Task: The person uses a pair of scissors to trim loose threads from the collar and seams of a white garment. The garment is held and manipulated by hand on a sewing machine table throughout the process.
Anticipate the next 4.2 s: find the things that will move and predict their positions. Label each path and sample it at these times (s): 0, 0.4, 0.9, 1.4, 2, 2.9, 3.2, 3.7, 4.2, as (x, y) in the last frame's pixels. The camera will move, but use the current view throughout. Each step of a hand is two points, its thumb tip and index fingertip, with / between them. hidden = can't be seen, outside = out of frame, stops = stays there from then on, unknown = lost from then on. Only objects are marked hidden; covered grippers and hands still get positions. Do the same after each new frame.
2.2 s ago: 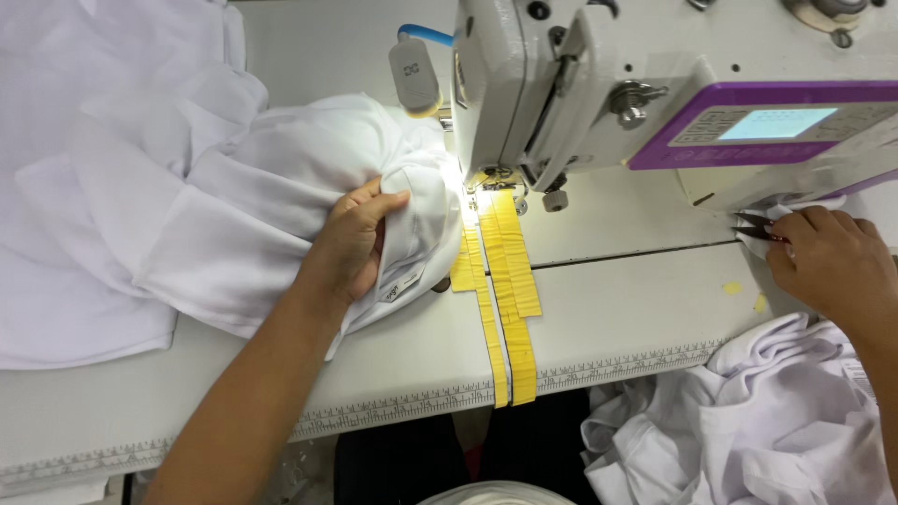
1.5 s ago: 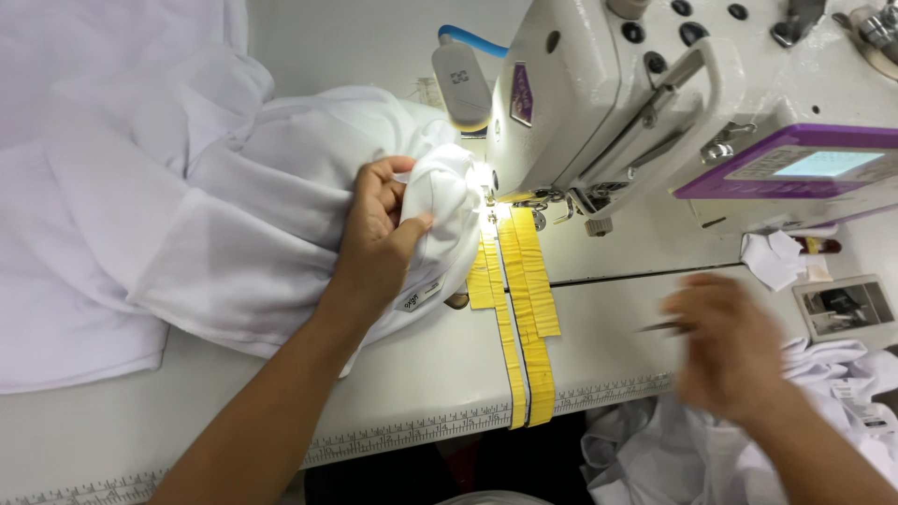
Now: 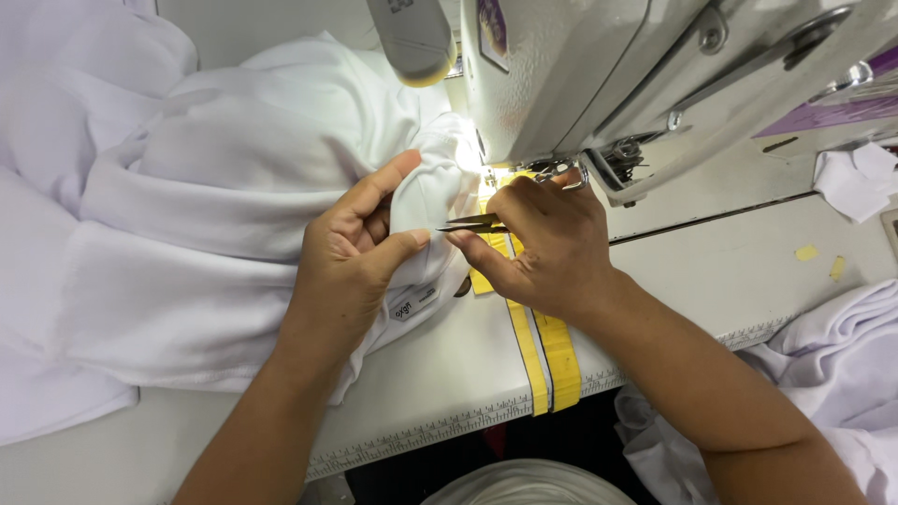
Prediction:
black thread snips: (484, 223) (481, 228) (479, 228) (477, 229) (477, 227) (475, 230) (473, 232) (470, 235) (471, 249)
left hand: (430, 235)/(419, 154) (425, 235)/(418, 155) (422, 234)/(418, 154) (419, 236)/(416, 153) (422, 236)/(416, 150) (423, 234)/(408, 147) (421, 235)/(408, 147) (422, 237)/(412, 148) (408, 213)/(395, 149)
right hand: (457, 229)/(507, 229) (455, 235)/(511, 231) (452, 232)/(510, 235) (451, 236)/(509, 236) (451, 237)/(503, 227) (453, 241)/(495, 232) (449, 241)/(500, 237) (446, 241)/(498, 241) (445, 261)/(475, 243)

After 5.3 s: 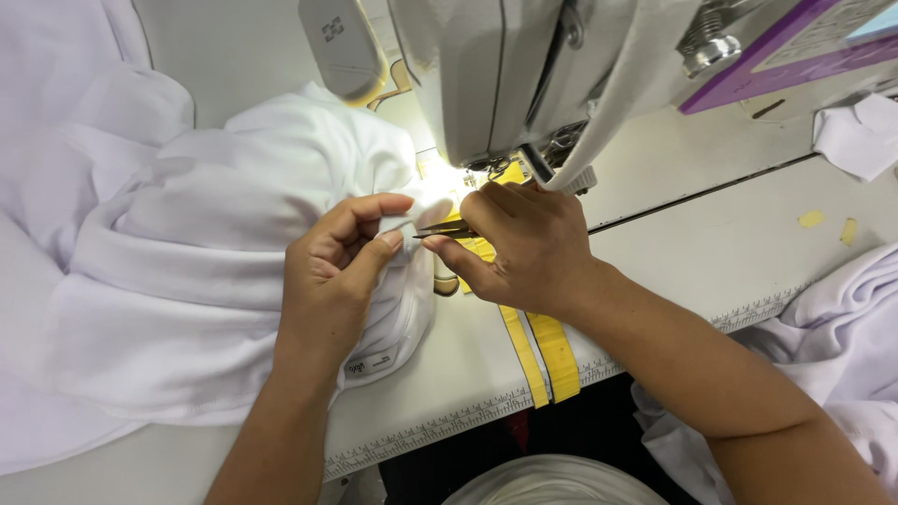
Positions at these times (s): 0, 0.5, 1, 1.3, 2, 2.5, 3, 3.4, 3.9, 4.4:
black thread snips: (459, 229) (453, 234) (451, 234) (459, 226) (454, 232) (468, 219) (473, 226) (472, 242) (468, 244) (458, 220)
left hand: (396, 234)/(409, 205) (399, 234)/(409, 207) (403, 234)/(415, 203) (401, 237)/(403, 194) (401, 236)/(403, 197) (404, 233)/(394, 190) (412, 234)/(400, 208) (405, 253)/(426, 247) (415, 249)/(420, 235) (410, 235)/(415, 209)
right hand: (431, 238)/(490, 236) (425, 241)/(483, 237) (422, 248)/(452, 231) (437, 238)/(468, 228) (428, 247)/(463, 234) (425, 251)/(448, 224) (435, 227)/(435, 238) (432, 234)/(429, 252) (444, 234)/(437, 248) (441, 235)/(462, 214)

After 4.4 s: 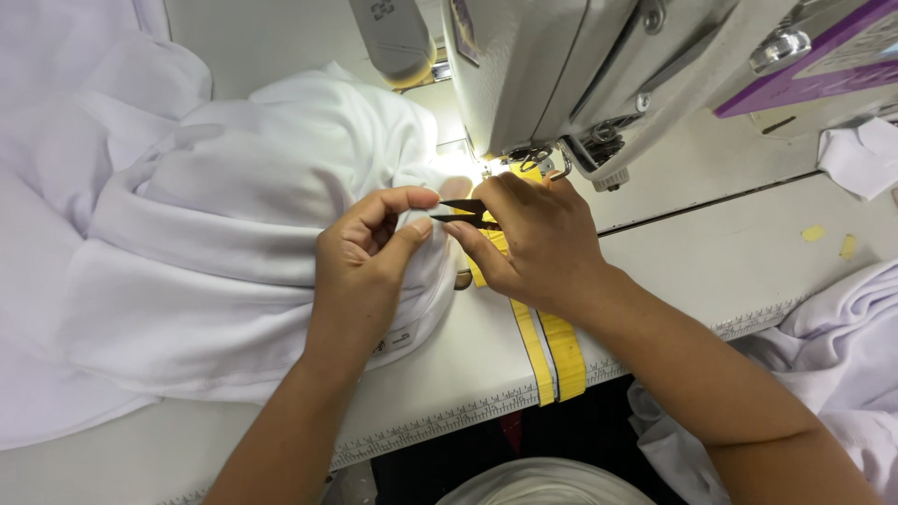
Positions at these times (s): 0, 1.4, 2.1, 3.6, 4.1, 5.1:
right hand: (457, 227)/(478, 207) (464, 237)/(489, 226) (459, 235)/(478, 229) (454, 237)/(487, 209) (456, 236)/(497, 217) (458, 230)/(494, 213)

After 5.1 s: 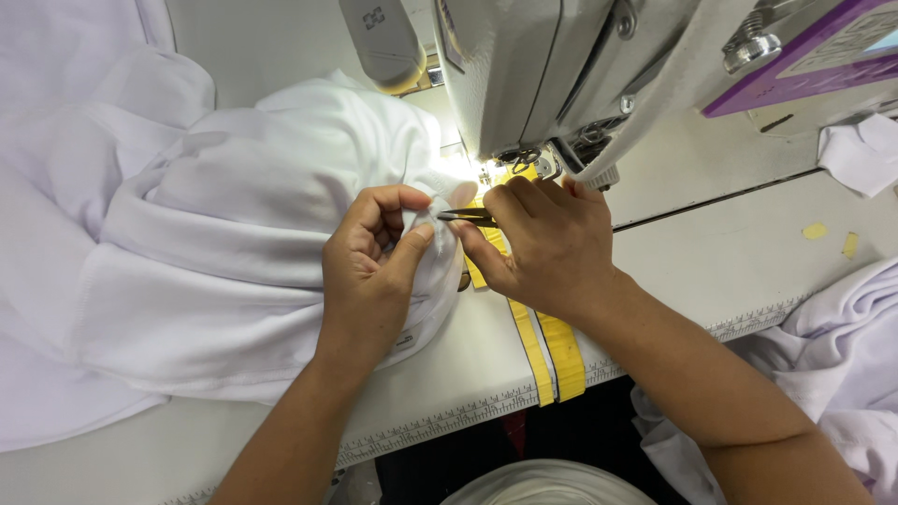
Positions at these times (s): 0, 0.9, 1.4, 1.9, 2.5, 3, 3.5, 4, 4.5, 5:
black thread snips: (481, 217) (478, 223) (479, 221) (477, 224) (476, 224) (473, 226) (475, 228) (457, 323) (455, 352) (451, 320)
white garment with collar label: (258, 237) (258, 237) (258, 236) (261, 236) (259, 236) (259, 237) (259, 236) (229, 328) (242, 394) (234, 264)
left hand: (428, 223)/(427, 199) (426, 222)/(425, 199) (422, 220)/(421, 195) (419, 231)/(421, 190) (421, 227)/(420, 191) (419, 229)/(423, 195) (413, 223)/(419, 188) (408, 377)/(436, 342) (396, 486)/(390, 388) (398, 228)/(398, 176)
right hand: (456, 233)/(492, 216) (457, 237)/(491, 223) (451, 235)/(481, 222) (455, 238)/(483, 222) (455, 240)/(483, 219) (455, 241)/(485, 223) (444, 241)/(465, 219) (441, 325)/(375, 287) (455, 371)/(433, 360) (453, 316)/(450, 290)

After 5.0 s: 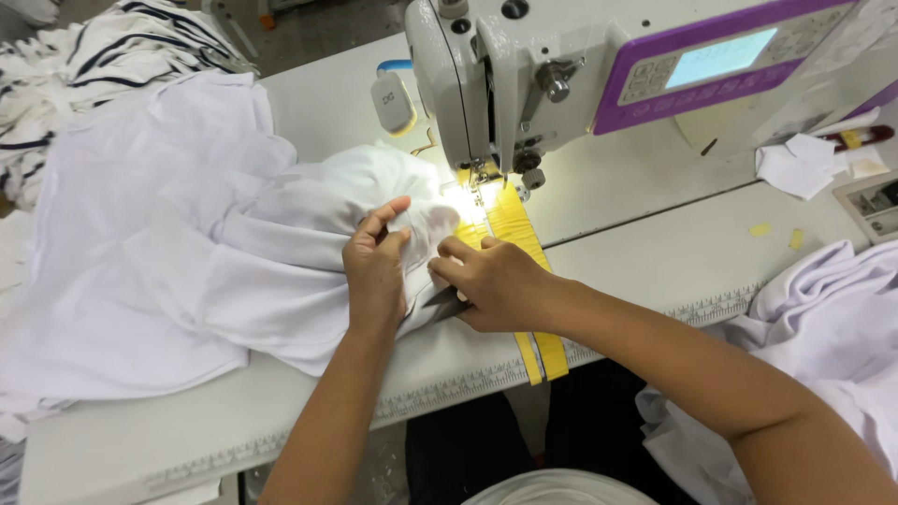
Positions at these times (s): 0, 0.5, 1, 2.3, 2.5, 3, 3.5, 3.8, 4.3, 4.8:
black thread snips: (449, 303) (468, 228) (464, 233) stops
white garment with collar label: (302, 255) (318, 245) stops
left hand: (410, 236)/(411, 201) (430, 240)/(429, 213) (426, 233)/(426, 212) (424, 234)/(427, 213) (426, 235)/(428, 213) (428, 236)/(428, 212) (423, 238)/(417, 205) stops
right hand: (451, 301)/(447, 279) (450, 239)/(470, 221) (450, 243)/(470, 228) stops

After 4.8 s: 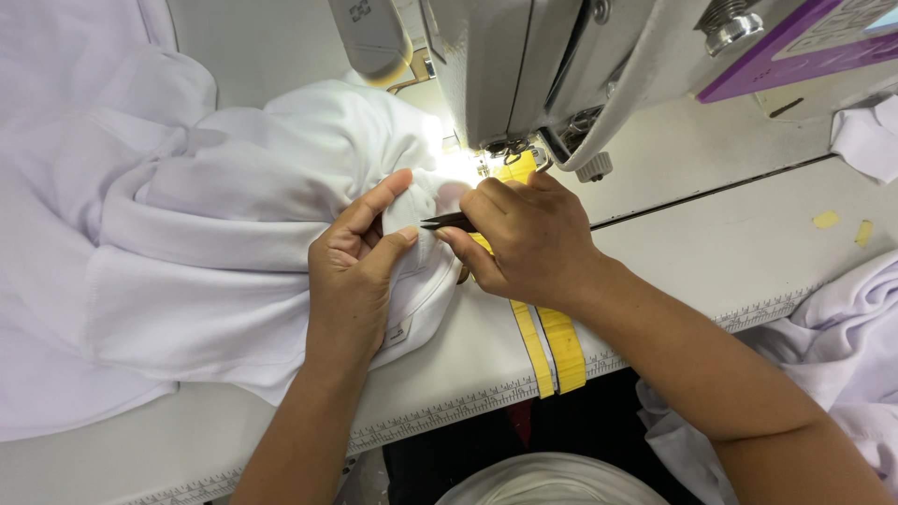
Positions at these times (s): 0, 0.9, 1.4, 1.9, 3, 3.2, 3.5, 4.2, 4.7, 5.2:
black thread snips: (460, 222) (461, 225) (460, 224) (459, 223) (337, 488) (312, 477) (409, 377) (427, 305) (459, 210) (465, 189)
white garment with collar label: (262, 238) (261, 239) (263, 238) (263, 238) (328, 337) (255, 351) (248, 300) (238, 277) (256, 270) (252, 271)
right hand: (444, 231)/(470, 219) (449, 235)/(472, 221) (450, 235)/(475, 222) (443, 235)/(469, 226) (335, 502)/(322, 428) outside/(271, 420) (433, 369)/(354, 311) (421, 285)/(375, 244) (445, 230)/(440, 178) (452, 203)/(453, 164)

